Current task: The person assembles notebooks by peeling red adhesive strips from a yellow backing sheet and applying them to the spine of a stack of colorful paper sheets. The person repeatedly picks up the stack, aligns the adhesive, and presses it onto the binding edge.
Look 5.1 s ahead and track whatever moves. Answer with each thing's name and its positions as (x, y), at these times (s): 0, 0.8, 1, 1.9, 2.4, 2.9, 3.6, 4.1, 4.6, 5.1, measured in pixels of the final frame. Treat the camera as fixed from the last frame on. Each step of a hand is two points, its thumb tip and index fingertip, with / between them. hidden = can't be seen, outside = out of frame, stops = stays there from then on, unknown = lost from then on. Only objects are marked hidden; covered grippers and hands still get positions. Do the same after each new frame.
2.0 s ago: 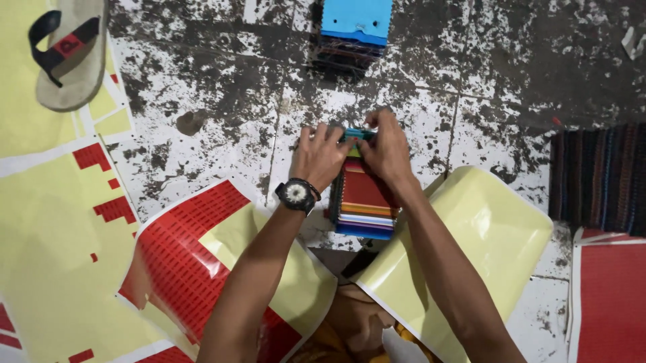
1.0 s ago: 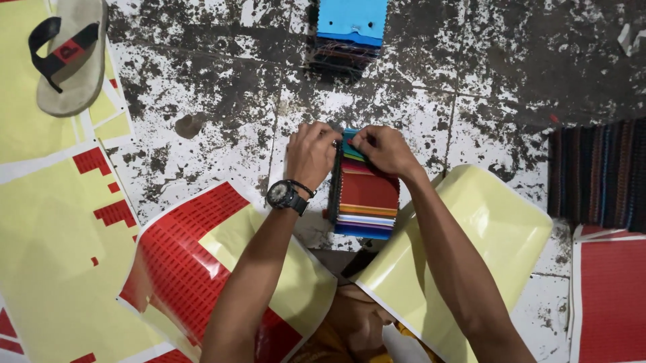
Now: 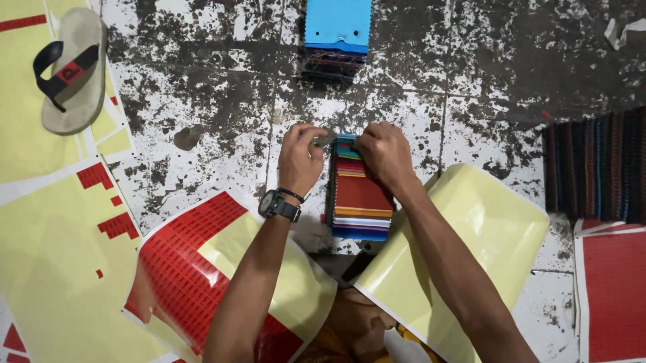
small red sticker: hidden (347, 140) (344, 147) hidden hidden hidden hidden hidden hidden (341, 154)
left hand: (312, 148)/(326, 137) (337, 141)/(343, 119) (321, 144)/(330, 134) (341, 144)/(338, 135) (348, 184)/(344, 179) (346, 201)/(354, 197) (336, 216)/(345, 215) (344, 214)/(349, 187) (250, 251)/(256, 241) (233, 299)/(217, 274)
right hand: (359, 142)/(362, 148) (358, 150)/(353, 148) (355, 150)/(353, 151) (363, 144)/(365, 147) (363, 170)/(369, 157) (359, 179)/(361, 159) (353, 210)/(359, 188) (361, 215)/(363, 186) (310, 263)/(303, 245) (279, 336)/(288, 308)

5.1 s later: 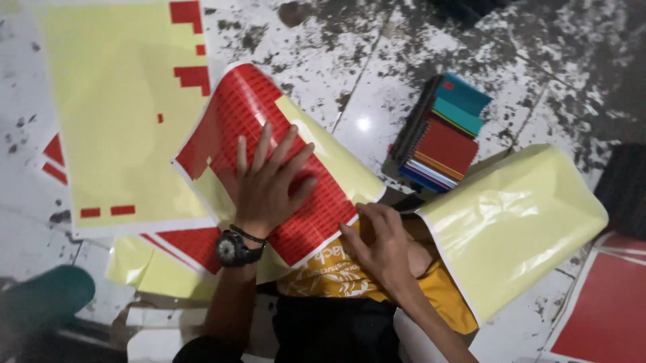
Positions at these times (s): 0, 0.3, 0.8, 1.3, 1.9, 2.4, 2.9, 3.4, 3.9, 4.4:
left hand: (316, 177)/(313, 147) (344, 218)/(349, 214) (350, 219)/(353, 216) (347, 221)/(345, 210) (345, 213)/(335, 193) (337, 214)/(327, 193) (338, 218)/(329, 195) (338, 204)/(315, 181) (336, 205)/(321, 184) (337, 206)/(329, 189)
right hand: (342, 227)/(357, 206) (351, 217)/(358, 198) (353, 218)/(358, 215) (352, 215)/(358, 198) (361, 219)/(360, 207) (343, 208)/(351, 199) (345, 211)/(350, 206) (339, 207)/(349, 192) (337, 209)/(349, 199) (344, 210)/(349, 203)

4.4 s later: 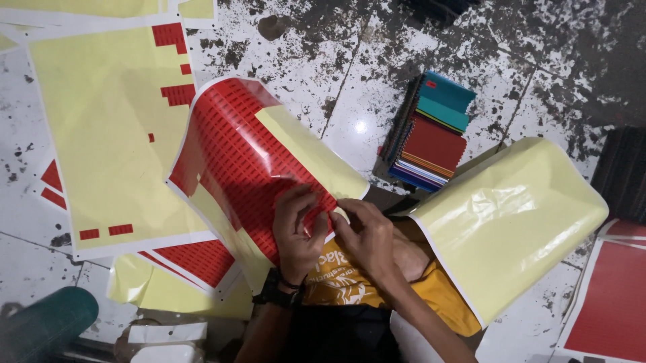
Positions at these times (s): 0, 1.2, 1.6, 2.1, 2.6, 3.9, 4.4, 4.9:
left hand: (325, 210)/(315, 194) (315, 203)/(302, 188) (314, 203)/(298, 188) (277, 205)/(264, 179) (270, 201)/(265, 176) (303, 177)/(318, 174) (385, 171)/(394, 183) (410, 132)/(407, 103)
right hand: (333, 214)/(338, 207) (322, 209)/(330, 199) (326, 206)/(333, 199) (303, 247)/(319, 222) (321, 206)/(327, 200) (343, 195)/(345, 184) (411, 190)/(406, 185) (454, 132)/(456, 134)

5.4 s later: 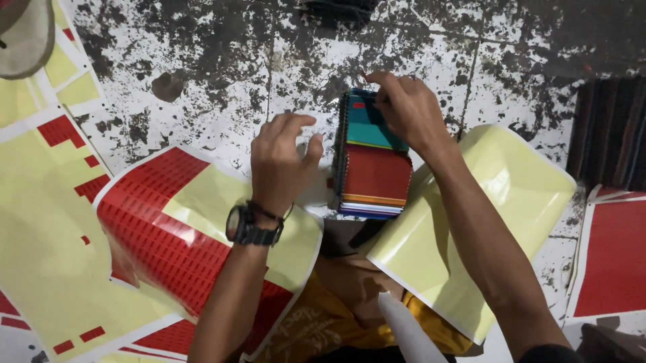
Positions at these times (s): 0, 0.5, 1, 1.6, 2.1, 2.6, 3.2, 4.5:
left hand: (319, 135)/(313, 123) (339, 110)/(342, 101) (342, 108)/(344, 101) (344, 107)/(346, 97) (348, 118)/(346, 105) (340, 110)/(342, 102) (337, 108)/(343, 100) (342, 110)/(353, 105)
right hand: (380, 102)/(372, 84) (376, 110)/(371, 81) (378, 111)/(375, 80) (366, 118)/(370, 109) (380, 111)/(373, 78) (381, 111)/(375, 108) (378, 105)/(371, 87) (372, 114)/(375, 92)

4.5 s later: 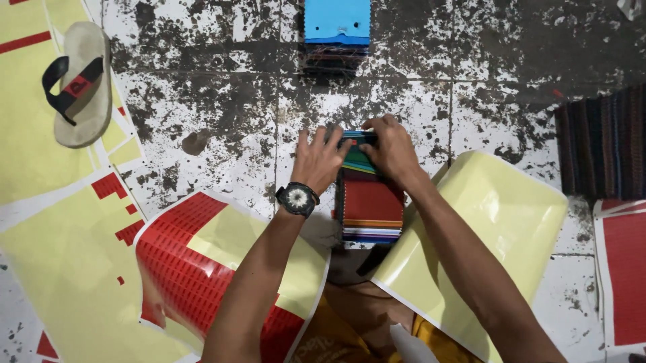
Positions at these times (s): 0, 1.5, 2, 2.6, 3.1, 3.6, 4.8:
left hand: (336, 149)/(345, 143) (337, 155)/(351, 135) (324, 149)/(336, 135) (337, 152)/(346, 149) (316, 148)/(325, 126) (334, 146)/(341, 124) (320, 151)/(331, 143)
right hand: (364, 149)/(364, 131) (357, 153)/(356, 149) (353, 144)/(354, 146) (362, 146)/(362, 141) (362, 145)/(363, 148) (358, 152)/(356, 151) (361, 140)/(364, 145)

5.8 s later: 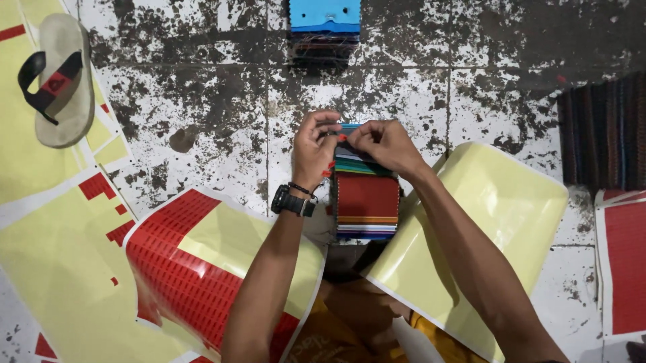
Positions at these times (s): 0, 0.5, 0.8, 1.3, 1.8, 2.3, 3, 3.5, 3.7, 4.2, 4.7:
small red sticker: (331, 164) hidden hidden hidden (338, 152) (342, 138) (345, 138) hidden hidden hidden hidden
small red sticker: (326, 173) hidden hidden hidden (332, 161) hidden hidden (323, 154) (340, 150) (340, 140) hidden
left hand: (332, 137)/(336, 116) (320, 142)/(332, 134) (328, 144)/(342, 142) (323, 146)/(333, 139) (343, 118)/(353, 112) (324, 134)/(327, 130) (330, 147)/(338, 140) (322, 112)/(331, 103) (334, 105)/(346, 103) (315, 121)/(321, 116) (332, 145)/(337, 146)
right hand: (354, 144)/(349, 140) (349, 141)/(351, 143) (350, 143)/(351, 143) (357, 137)/(361, 138) (348, 155)/(343, 154) (347, 141)/(347, 143) (358, 138)/(361, 137) (359, 161)/(358, 156) (353, 157)/(348, 154) (348, 145)/(344, 144) (349, 144)/(351, 145)

